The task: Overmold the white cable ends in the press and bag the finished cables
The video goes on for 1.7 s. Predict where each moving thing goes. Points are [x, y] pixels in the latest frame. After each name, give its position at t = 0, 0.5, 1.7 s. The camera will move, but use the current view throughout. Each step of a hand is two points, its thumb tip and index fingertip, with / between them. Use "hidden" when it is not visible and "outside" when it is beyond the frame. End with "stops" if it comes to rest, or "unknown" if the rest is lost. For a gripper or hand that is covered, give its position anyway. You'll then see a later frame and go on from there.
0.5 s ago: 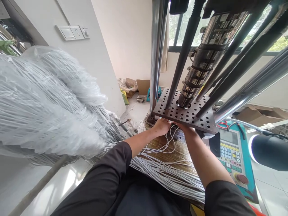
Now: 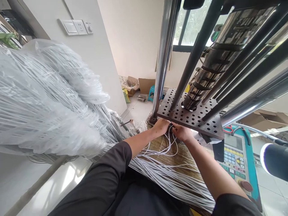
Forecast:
right hand: [174, 128]/[171, 124] [183, 128]/[183, 130] [194, 138]/[190, 132]

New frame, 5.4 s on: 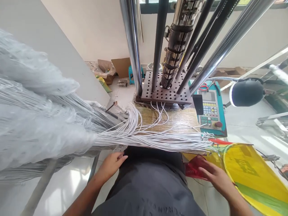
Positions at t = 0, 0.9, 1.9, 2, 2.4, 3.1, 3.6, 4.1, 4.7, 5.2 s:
bunch of white cables with bare connectors: hidden [182, 129] [209, 126] [214, 132] [218, 137] [200, 132] [198, 131] [203, 129] [209, 128] [197, 124]
left hand: [129, 154]/[129, 151] [176, 134]/[177, 129] [213, 131]/[202, 131] [217, 137]/[205, 136] [217, 138]/[206, 141] [197, 134]/[197, 132] [194, 131]/[194, 132] [203, 131]/[201, 127] [214, 134]/[206, 133] [197, 124]/[194, 126]
right hand: [200, 165]/[200, 160] [206, 136]/[204, 128] [241, 146]/[246, 139] [249, 142]/[238, 133] [259, 137]/[248, 129] [249, 158]/[254, 151] [245, 158]/[251, 152] [235, 149]/[234, 143] [229, 143]/[226, 138] [232, 145]/[230, 141]

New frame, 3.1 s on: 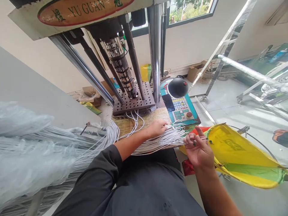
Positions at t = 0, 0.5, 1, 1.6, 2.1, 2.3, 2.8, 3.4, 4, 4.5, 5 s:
bunch of white cables with bare connectors: [170, 126] [169, 125] [166, 122] [167, 121] [163, 120] [163, 118] [163, 121] [167, 120] [169, 120] [163, 115] [168, 114]
left hand: [167, 128]/[168, 127] [165, 127]/[167, 128] [165, 125]/[166, 122] [169, 124]/[168, 125] [163, 120]/[162, 123] [162, 118]/[162, 121] [162, 121]/[162, 124] [165, 121]/[165, 124] [169, 127]/[170, 128] [173, 136]/[177, 138] [176, 135]/[174, 138]
right hand: [196, 135]/[199, 128] [197, 136]/[199, 130] [189, 131]/[190, 126] [186, 128]/[187, 125] [190, 129]/[192, 126] [190, 130]/[192, 126] [194, 134]/[191, 132] [177, 124]/[171, 114] [174, 119]/[171, 118] [173, 110]/[172, 112] unknown

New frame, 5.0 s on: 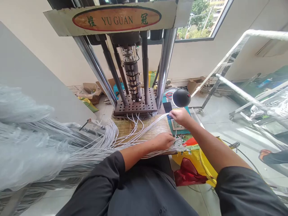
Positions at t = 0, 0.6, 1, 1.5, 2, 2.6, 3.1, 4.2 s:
bunch of white cables with bare connectors: [168, 121] [176, 120] [172, 117] [182, 124] [186, 139] [136, 155] [118, 148] [147, 147]
long metal connector holder bar: hidden hidden hidden hidden hidden hidden [147, 122] [154, 124]
left hand: [174, 142]/[172, 145] [174, 122]/[171, 128] [172, 118]/[169, 124] [187, 126]/[179, 131] [194, 142]/[189, 148] [140, 156]/[144, 161] [116, 134]/[121, 140] [155, 132]/[152, 137]

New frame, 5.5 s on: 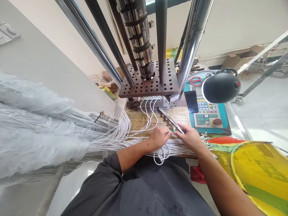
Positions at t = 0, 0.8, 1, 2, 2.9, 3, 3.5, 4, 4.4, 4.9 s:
bunch of white cables with bare connectors: [162, 150] [160, 143] [159, 144] [158, 143] [159, 142] stops
left hand: [171, 132]/[167, 137] [166, 125]/[163, 125] [168, 127]/[165, 129] [169, 128]/[168, 130] [162, 120]/[165, 121] [162, 121]/[164, 121] [163, 123]/[162, 122] [164, 124]/[163, 129] [165, 124]/[163, 128] [165, 124]/[165, 127]

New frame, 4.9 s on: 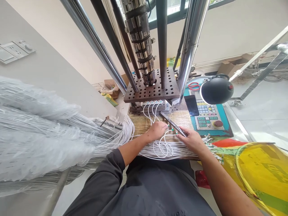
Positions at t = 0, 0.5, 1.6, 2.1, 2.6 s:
left hand: [168, 127]/[168, 130] [168, 125]/[167, 129] [165, 123]/[162, 125] stops

